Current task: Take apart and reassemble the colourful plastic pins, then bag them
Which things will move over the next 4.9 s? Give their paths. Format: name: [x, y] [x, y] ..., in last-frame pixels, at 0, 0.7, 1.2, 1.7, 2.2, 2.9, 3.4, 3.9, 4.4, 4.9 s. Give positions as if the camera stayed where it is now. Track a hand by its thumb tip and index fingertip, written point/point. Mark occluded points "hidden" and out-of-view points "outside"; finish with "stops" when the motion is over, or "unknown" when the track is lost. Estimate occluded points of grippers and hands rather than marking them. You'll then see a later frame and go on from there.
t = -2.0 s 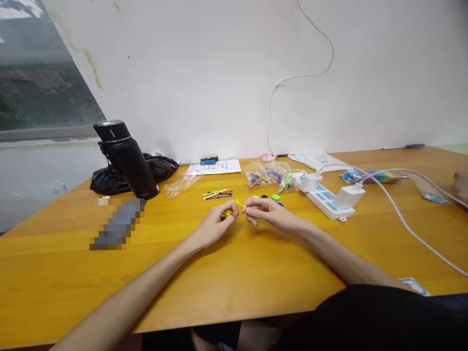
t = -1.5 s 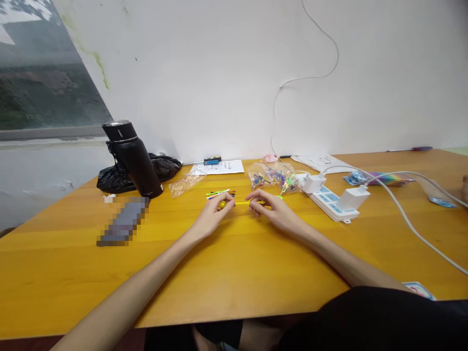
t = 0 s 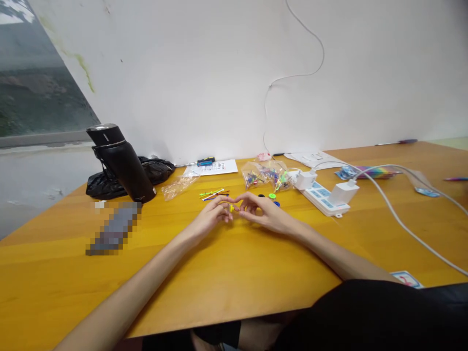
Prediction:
yellow plastic disc: [232, 207] [239, 212] [241, 207] hidden hidden hidden [284, 198] stops
left hand: [230, 209]/[233, 203] [238, 212]/[242, 211] [237, 209]/[247, 213] [242, 216]/[247, 221] [243, 220]/[247, 223] [242, 221]/[246, 223] [222, 211]/[227, 214] [225, 215]/[231, 216] stops
right hand: [240, 213]/[233, 205] [239, 220]/[240, 213] [240, 213]/[244, 208] [259, 185]/[258, 179] [281, 188]/[280, 185] [278, 188]/[278, 187] [247, 225]/[255, 227] stops

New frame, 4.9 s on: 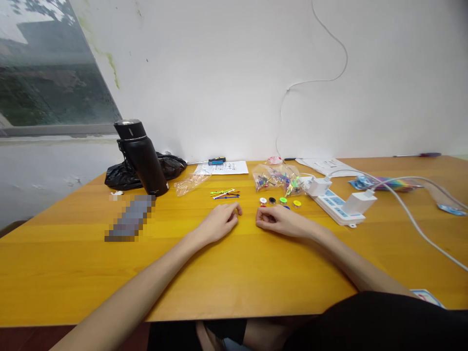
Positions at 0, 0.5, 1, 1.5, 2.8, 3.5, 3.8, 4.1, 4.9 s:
red plastic disc: [263, 206] [263, 206] [263, 206] [263, 206] [263, 208] [251, 219] [248, 213] hidden hidden
left hand: [237, 216]/[242, 216] [237, 216]/[242, 217] [237, 216]/[242, 216] [237, 216]/[242, 216] [237, 217]/[242, 217] [252, 223]/[249, 222] [250, 217]/[249, 215] [235, 201]/[238, 200] [219, 199]/[221, 199]
right hand: [259, 223]/[263, 227] [259, 223]/[263, 227] [259, 222]/[263, 226] [259, 222]/[263, 226] [264, 205]/[264, 205] [254, 222]/[253, 219] [253, 218]/[251, 214] [254, 213]/[251, 211] [255, 216]/[252, 218]

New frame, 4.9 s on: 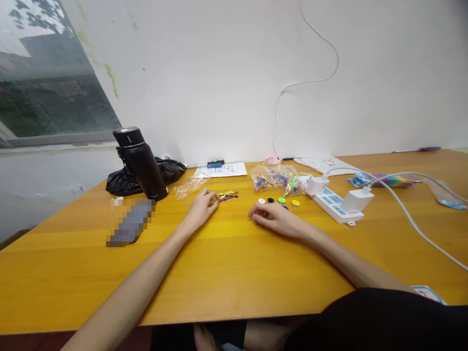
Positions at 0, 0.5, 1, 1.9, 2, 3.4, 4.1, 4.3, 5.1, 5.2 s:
red plastic arrow pin: [227, 197] [228, 197] [227, 197] [259, 195] [261, 193] [244, 207] [243, 207] [239, 205] stops
left hand: [218, 201]/[220, 202] [218, 200]/[219, 201] [218, 200]/[218, 201] [239, 206]/[241, 202] [237, 207]/[240, 201] [254, 215]/[255, 205] [249, 210]/[246, 202] [246, 206]/[242, 200] stops
right hand: [253, 217]/[250, 219] [254, 217]/[251, 219] [253, 217]/[251, 220] [259, 194]/[259, 195] [261, 192]/[259, 193] [253, 211]/[252, 211] [252, 210]/[252, 210] [251, 212]/[252, 213] [250, 216]/[251, 218] [250, 216]/[251, 219]

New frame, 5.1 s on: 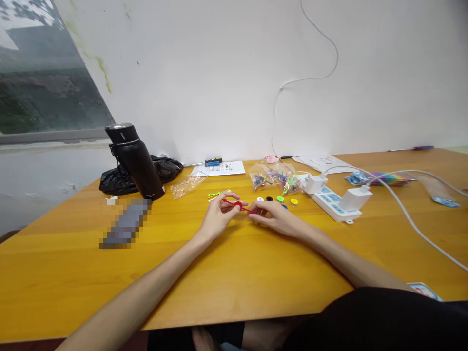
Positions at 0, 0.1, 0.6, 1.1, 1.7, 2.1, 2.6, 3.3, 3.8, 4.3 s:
red plastic disc: [238, 205] [238, 205] [239, 202] [241, 204] [246, 210] [244, 208] [248, 198] stops
red plastic arrow pin: [238, 205] [238, 205] [240, 202] [242, 203] [249, 208] [248, 208] [247, 198] stops
left hand: [244, 206]/[239, 200] [244, 204]/[238, 200] [244, 202]/[240, 202] [243, 202]/[242, 201] [248, 210]/[253, 212] [244, 206]/[250, 204] [236, 199]/[236, 200] [233, 196]/[233, 198] stops
right hand: [249, 215]/[250, 217] [249, 215]/[250, 218] [251, 212]/[252, 223] [251, 213]/[252, 225] [256, 201]/[256, 209] [255, 203]/[258, 213] [259, 196]/[261, 205] [257, 198]/[256, 201] [257, 198]/[257, 204] [258, 196]/[258, 208]

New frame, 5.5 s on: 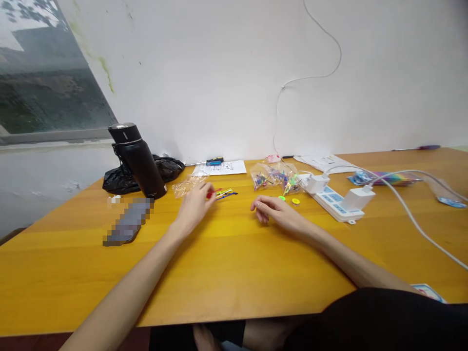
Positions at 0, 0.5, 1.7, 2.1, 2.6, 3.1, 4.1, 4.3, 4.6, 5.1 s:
red plastic disc: [210, 194] [189, 199] [186, 203] stops
red plastic arrow pin: [211, 193] [188, 198] [184, 203] stops
white plastic disc: hidden hidden [249, 223] [248, 224] [249, 224] [249, 226] [246, 210] [247, 211] [246, 210] [235, 200]
white plastic arrow pin: [222, 195] [222, 195] [222, 195] [217, 196] [252, 196] [256, 198] [244, 206] [245, 208] [244, 208] [237, 202]
blue plastic arrow pin: [226, 195] [226, 195] [226, 195] [222, 206] [220, 204] stops
left hand: [216, 195]/[215, 197] [191, 200]/[187, 202] [213, 199]/[214, 200] [211, 199]/[211, 202] [241, 203]/[240, 205] [253, 219]/[250, 214] [253, 215]/[252, 209] [252, 215]/[252, 208] [252, 213]/[251, 207] [240, 201]/[235, 194]
right hand: [254, 203]/[254, 212] [259, 199]/[257, 204] [251, 226]/[247, 223] [250, 226]/[247, 223] [253, 207]/[249, 204] [256, 198]/[258, 201] [251, 213]/[251, 211] [250, 213]/[252, 212] [249, 214]/[252, 215] [250, 213]/[251, 216]

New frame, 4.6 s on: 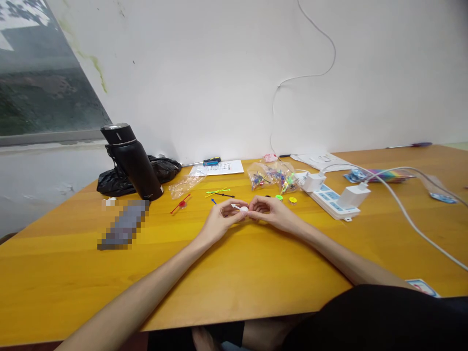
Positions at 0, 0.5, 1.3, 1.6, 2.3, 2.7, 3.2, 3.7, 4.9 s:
white plastic disc: [244, 210] [232, 200] [227, 199] [229, 198] [228, 209] [234, 215] [233, 214] [198, 184] hidden
white plastic arrow pin: [241, 208] [234, 202] [230, 197] [231, 197] [228, 209] [234, 215] [234, 214] [199, 186] [195, 180]
left hand: [249, 213]/[248, 207] [238, 200]/[233, 194] [234, 197]/[229, 196] [233, 195]/[236, 198] [231, 198]/[230, 218] [250, 224]/[238, 223] [251, 224]/[240, 224] [205, 181]/[201, 185] [195, 189]/[195, 190]
right hand: [247, 213]/[250, 215] [247, 213]/[249, 215] [247, 215]/[250, 222] [247, 216]/[249, 223] [248, 215]/[251, 224] [248, 216]/[251, 224] [248, 216]/[251, 223] [248, 216]/[250, 223] [262, 197]/[258, 199]

